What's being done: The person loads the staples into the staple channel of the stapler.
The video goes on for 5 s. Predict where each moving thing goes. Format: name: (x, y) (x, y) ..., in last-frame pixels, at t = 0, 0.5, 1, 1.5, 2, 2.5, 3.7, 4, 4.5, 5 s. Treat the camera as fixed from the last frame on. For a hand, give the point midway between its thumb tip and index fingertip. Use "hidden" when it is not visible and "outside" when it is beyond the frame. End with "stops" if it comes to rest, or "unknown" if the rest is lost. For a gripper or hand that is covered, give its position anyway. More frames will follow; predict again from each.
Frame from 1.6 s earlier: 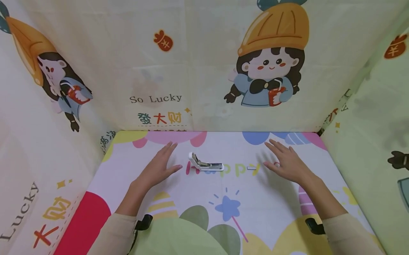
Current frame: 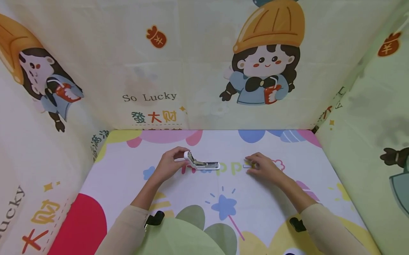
strip of staples: (247, 167) (247, 167) (246, 166) (244, 166) (237, 164) (225, 159) (210, 163) stops
right hand: (247, 167) (247, 169) (247, 169) (245, 169) (237, 165) (225, 161) (211, 165) stops

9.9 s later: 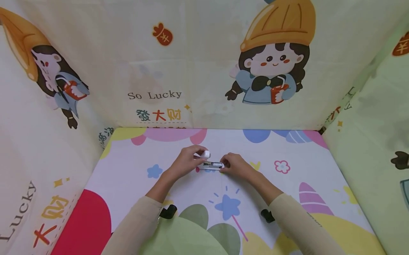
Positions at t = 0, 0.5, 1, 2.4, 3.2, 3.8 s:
left hand: (207, 157) (214, 160) (218, 162) stops

